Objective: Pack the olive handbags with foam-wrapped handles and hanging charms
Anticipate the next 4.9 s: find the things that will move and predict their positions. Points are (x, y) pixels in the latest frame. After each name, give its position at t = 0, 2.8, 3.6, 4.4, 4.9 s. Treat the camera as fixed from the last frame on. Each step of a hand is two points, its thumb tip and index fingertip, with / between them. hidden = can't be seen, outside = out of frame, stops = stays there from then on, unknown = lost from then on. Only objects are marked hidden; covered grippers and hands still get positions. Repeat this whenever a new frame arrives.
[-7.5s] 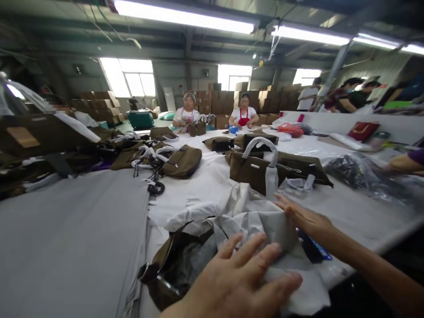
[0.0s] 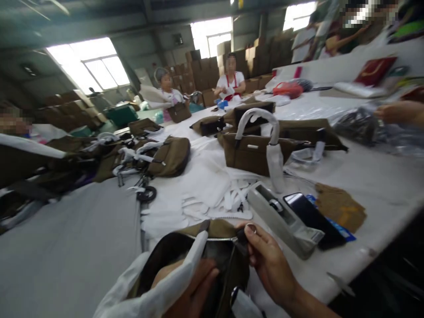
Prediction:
olive handbag with foam-wrapped handles and charm: (195, 265) outside outside outside outside
left hand: (207, 283)/(217, 272) outside (120, 293)/(134, 238) outside/(132, 294) outside
right hand: (244, 227)/(235, 229) (240, 240)/(239, 207) (188, 251)/(179, 244) (221, 268)/(211, 248) outside

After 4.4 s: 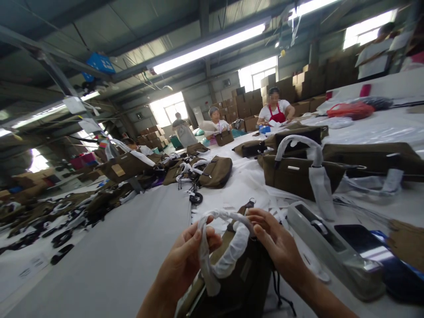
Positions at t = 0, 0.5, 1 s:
olive handbag with foam-wrapped handles and charm: (232, 276) (248, 248) (246, 266)
left hand: (202, 227)/(210, 221) (229, 258)/(230, 253) (212, 238)/(210, 221)
right hand: (256, 229)/(249, 222) (218, 238)/(212, 241) (215, 264)/(203, 237)

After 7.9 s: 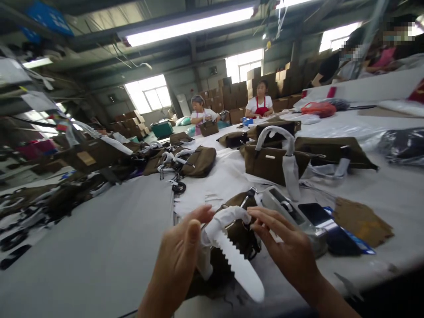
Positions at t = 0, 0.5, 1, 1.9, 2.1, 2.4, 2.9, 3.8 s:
olive handbag with foam-wrapped handles and charm: (222, 247) (205, 236) (197, 233) stops
white serrated tie strip: (235, 261) hidden hidden (185, 239) stops
small piece of clear tape: hidden hidden (277, 230) (251, 259) (247, 253) (230, 257) (241, 260) (229, 232)
left hand: (202, 217)/(212, 209) (198, 200)/(194, 188) (194, 223)/(192, 207) (227, 255)/(232, 245) (244, 260)/(250, 253) (227, 257)/(232, 260) (235, 259)/(237, 256) (222, 242)/(220, 233)
right hand: (256, 225)/(249, 215) (264, 232)/(257, 227) (277, 232)/(273, 227) (250, 260)/(246, 261) (247, 245)/(245, 247) (257, 240)/(253, 241) (246, 256)/(242, 256) (238, 230)/(232, 228)

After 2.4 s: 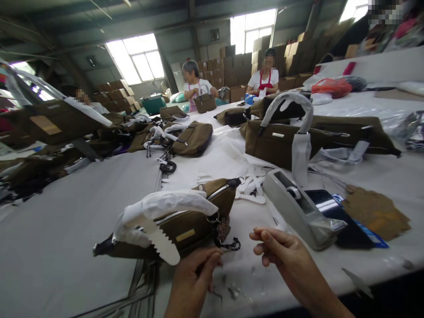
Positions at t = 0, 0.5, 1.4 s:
small piece of clear tape: (222, 253) (238, 261) (223, 223)
left hand: (218, 254)/(224, 255) (229, 259)/(232, 256) (213, 236)/(211, 225)
right hand: (260, 235)/(252, 235) (244, 256)/(239, 257) (235, 221)/(227, 219)

